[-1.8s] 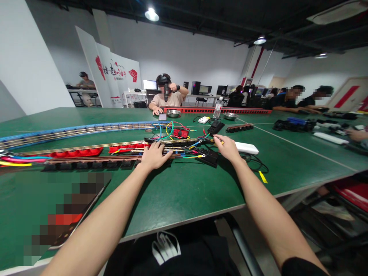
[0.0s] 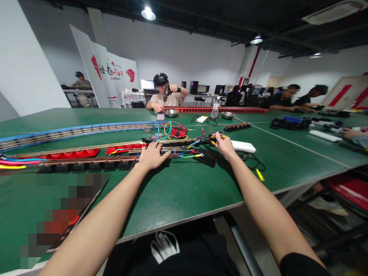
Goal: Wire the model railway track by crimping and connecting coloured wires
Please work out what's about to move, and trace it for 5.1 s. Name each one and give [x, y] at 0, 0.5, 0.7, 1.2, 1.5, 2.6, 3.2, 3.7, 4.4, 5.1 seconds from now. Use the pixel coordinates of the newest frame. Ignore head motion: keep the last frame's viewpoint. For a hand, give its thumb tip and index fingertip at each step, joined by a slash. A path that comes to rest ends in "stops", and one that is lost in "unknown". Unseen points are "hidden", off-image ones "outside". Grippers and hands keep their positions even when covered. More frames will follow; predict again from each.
yellow-handled pliers: [213, 140] [213, 138] [213, 138] [211, 137] [212, 139] [206, 142] [207, 140] [211, 139] [212, 135] [207, 132]
right hand: [215, 131]/[211, 137] [214, 131]/[211, 135] [213, 131]/[211, 136] [211, 129]/[207, 135] [215, 132]/[208, 135] [203, 146]/[200, 147] [204, 140]/[201, 139] [216, 132]/[211, 133] [213, 127]/[210, 133] [208, 124]/[206, 133]

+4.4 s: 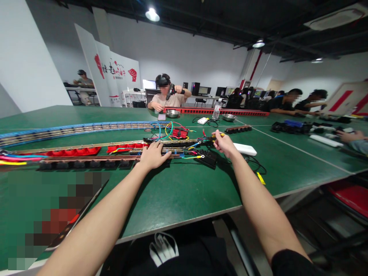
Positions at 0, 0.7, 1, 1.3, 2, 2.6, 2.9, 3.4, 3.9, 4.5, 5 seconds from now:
yellow-handled pliers: [214, 137] [209, 133] [209, 136] [208, 138] [207, 142] [207, 143] [209, 139] [211, 138] [211, 138] [216, 150] [205, 162]
right hand: [215, 129]/[212, 135] [210, 125]/[207, 134] [210, 131]/[205, 136] [207, 135]/[205, 140] [203, 145]/[201, 145] [203, 144]/[202, 141] [206, 135]/[204, 137] [213, 132]/[209, 135] [211, 131]/[209, 136] [221, 142]/[212, 144] [210, 155]/[202, 157]

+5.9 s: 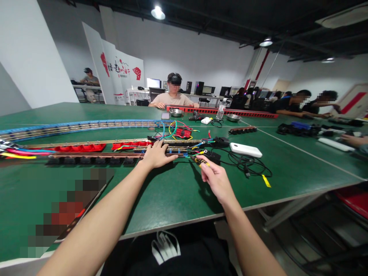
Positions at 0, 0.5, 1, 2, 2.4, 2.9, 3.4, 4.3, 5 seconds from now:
yellow-handled pliers: [200, 161] [198, 166] [197, 169] [198, 166] [200, 169] [200, 169] [207, 163] [203, 162] [205, 161]
right hand: [201, 164]/[195, 157] [197, 169]/[192, 162] [196, 176]/[190, 168] [200, 172]/[194, 161] [207, 167]/[202, 159] [208, 165]/[202, 160] [208, 160]/[202, 157] [203, 162]/[198, 156] [216, 154]/[209, 152]

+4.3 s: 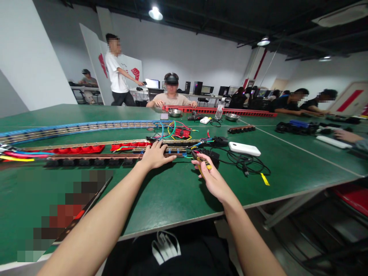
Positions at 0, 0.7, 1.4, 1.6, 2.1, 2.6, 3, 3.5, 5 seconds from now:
yellow-handled pliers: [201, 161] [204, 160] [204, 157] [204, 158] [198, 165] [194, 163] [195, 163] [202, 161] [196, 155]
right hand: [202, 161]/[196, 156] [214, 153]/[207, 151] [212, 157]/[207, 150] [211, 157]/[206, 150] [196, 170]/[191, 163] [192, 184]/[186, 182] [191, 175]/[186, 166] [212, 155]/[208, 154] [195, 156]/[192, 151]

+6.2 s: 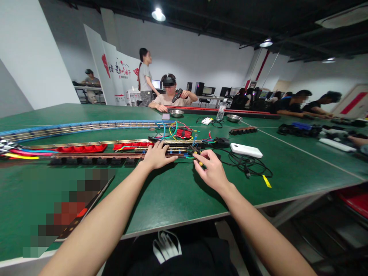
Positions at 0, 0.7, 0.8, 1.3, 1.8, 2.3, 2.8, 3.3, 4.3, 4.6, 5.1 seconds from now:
yellow-handled pliers: [198, 158] [202, 160] [202, 158] [201, 156] [214, 136] [221, 141] [219, 140] [217, 142] [210, 147] stops
right hand: [196, 162]/[192, 155] [200, 154]/[199, 153] [205, 151]/[204, 150] [205, 149]/[205, 148] [216, 130]/[212, 131] [222, 133]/[221, 139] [224, 129]/[222, 133] [220, 131]/[219, 137] [208, 149]/[204, 151] [207, 152]/[204, 154] [204, 149]/[202, 148]

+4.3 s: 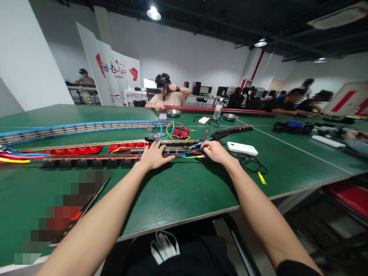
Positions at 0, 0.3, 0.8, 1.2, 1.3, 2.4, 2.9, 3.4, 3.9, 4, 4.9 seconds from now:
yellow-handled pliers: [206, 146] [205, 148] [204, 146] [209, 141] [212, 141] [216, 140] [219, 140] [219, 140] [219, 140] [219, 139] [217, 138]
left hand: [174, 156]/[166, 147] [175, 156]/[166, 146] [174, 156]/[166, 147] [174, 156]/[166, 146] [174, 156]/[166, 146] [186, 225]/[192, 191] unknown
right hand: [205, 149]/[201, 150] [204, 151]/[201, 154] [200, 148]/[199, 148] [211, 133]/[209, 134] [217, 132]/[216, 135] [215, 133]/[214, 135] [223, 129]/[221, 132] [222, 130]/[220, 133] [224, 129]/[221, 132] [224, 129]/[220, 132] [218, 126]/[215, 132]

